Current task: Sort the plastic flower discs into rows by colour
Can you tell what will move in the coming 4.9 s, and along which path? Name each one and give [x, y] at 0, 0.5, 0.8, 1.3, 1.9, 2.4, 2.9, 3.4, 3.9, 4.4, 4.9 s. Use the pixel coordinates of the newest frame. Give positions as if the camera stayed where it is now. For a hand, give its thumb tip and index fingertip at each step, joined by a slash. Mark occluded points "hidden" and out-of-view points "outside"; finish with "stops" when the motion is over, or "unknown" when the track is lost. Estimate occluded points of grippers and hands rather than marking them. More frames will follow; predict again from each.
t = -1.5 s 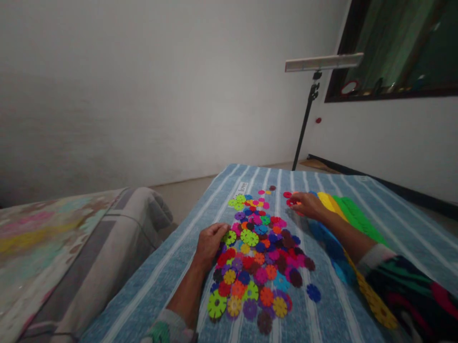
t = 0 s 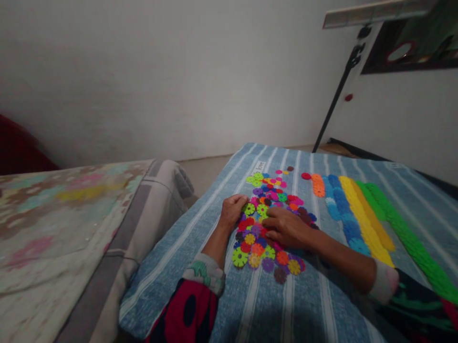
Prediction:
red flower disc: hidden hidden hidden hidden hidden hidden hidden hidden hidden [321, 199] [312, 172]
purple flower disc: [268, 265] [268, 265] [268, 265] [255, 266] [266, 288] stops
right hand: [266, 233]/[270, 232] [247, 257]/[246, 250] [264, 261]/[261, 258] [257, 272]/[255, 261] [280, 266]/[280, 264] [264, 266]/[262, 251] [262, 255]/[263, 241] [270, 248]/[269, 241] [295, 233]/[290, 225] [323, 197]/[320, 199] [312, 174]/[311, 173]

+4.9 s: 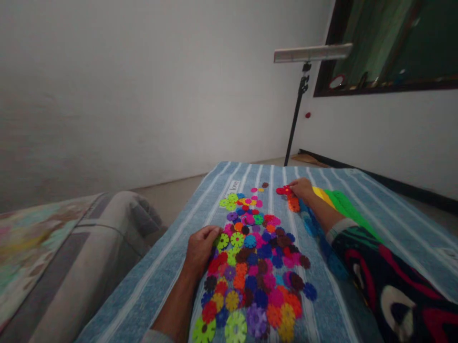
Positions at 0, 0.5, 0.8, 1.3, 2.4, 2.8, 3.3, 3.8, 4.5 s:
lime green flower disc: [223, 241] [223, 241] [223, 241] [223, 241] [223, 241] [223, 241] [223, 241] [224, 248] [248, 272]

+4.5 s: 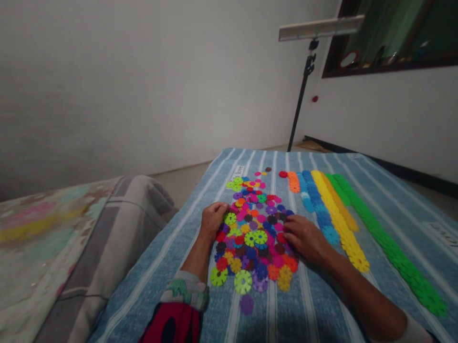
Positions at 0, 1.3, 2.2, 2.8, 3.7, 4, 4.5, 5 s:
red flower disc: hidden [293, 222] [283, 219] [269, 198] [274, 189] [277, 187] [277, 189] [281, 173]
right hand: [285, 233]/[283, 237] [296, 220]/[294, 224] [286, 217]/[283, 224] [273, 197]/[269, 196] [269, 187]/[273, 189] [274, 187]/[278, 186] [279, 189]/[277, 188] [284, 174]/[281, 172]

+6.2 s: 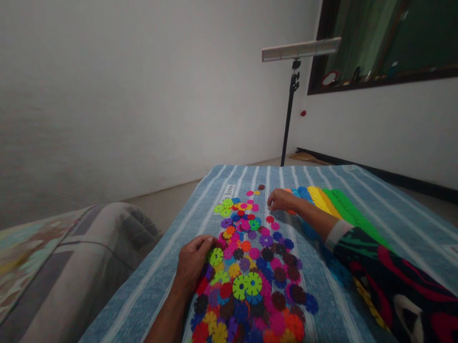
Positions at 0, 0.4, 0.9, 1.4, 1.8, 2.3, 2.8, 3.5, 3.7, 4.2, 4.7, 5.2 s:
red flower disc: [270, 219] [269, 219] [279, 194] [278, 195] [278, 195] [277, 195] hidden hidden hidden hidden hidden hidden
red flower disc: hidden hidden [251, 218] [251, 218] [251, 218] [251, 217] [277, 193] [278, 195] [278, 196] [278, 196] hidden hidden
red flower disc: hidden hidden hidden hidden hidden hidden hidden hidden hidden [238, 212] [248, 201] [279, 196]
right hand: [272, 210]/[269, 209] [272, 221]/[269, 219] [284, 193]/[281, 194] [284, 192]/[281, 192] [260, 208]/[259, 208] [252, 217]/[252, 217] [282, 196]/[281, 198] [268, 198]/[267, 200] [248, 212]/[245, 213] [245, 216]/[239, 216] [251, 206]/[249, 207] [283, 194]/[282, 196]

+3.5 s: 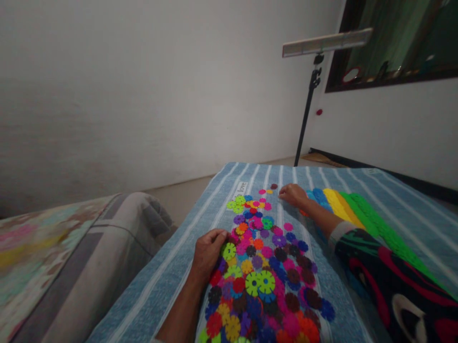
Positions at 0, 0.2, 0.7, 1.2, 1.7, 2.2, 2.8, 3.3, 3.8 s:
red flower disc: hidden hidden [251, 208] [262, 198] [293, 195] [292, 196] [292, 198] [292, 198] hidden
right hand: [281, 197]/[279, 198] [260, 209]/[257, 209] [257, 213]/[250, 212] [263, 203]/[261, 205] [296, 194]/[295, 196] unknown

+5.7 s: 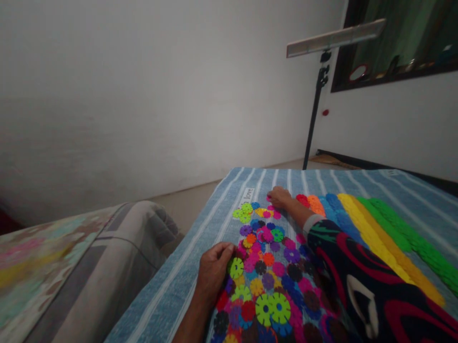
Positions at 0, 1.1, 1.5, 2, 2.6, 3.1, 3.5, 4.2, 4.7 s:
left hand: [235, 247]/[238, 254] [235, 246]/[238, 251] [234, 246]/[237, 251] [235, 246]/[238, 250] [237, 248]/[240, 251] [242, 258]/[243, 258] [249, 265]/[248, 263] [256, 272]/[255, 270] [263, 273]/[262, 271]

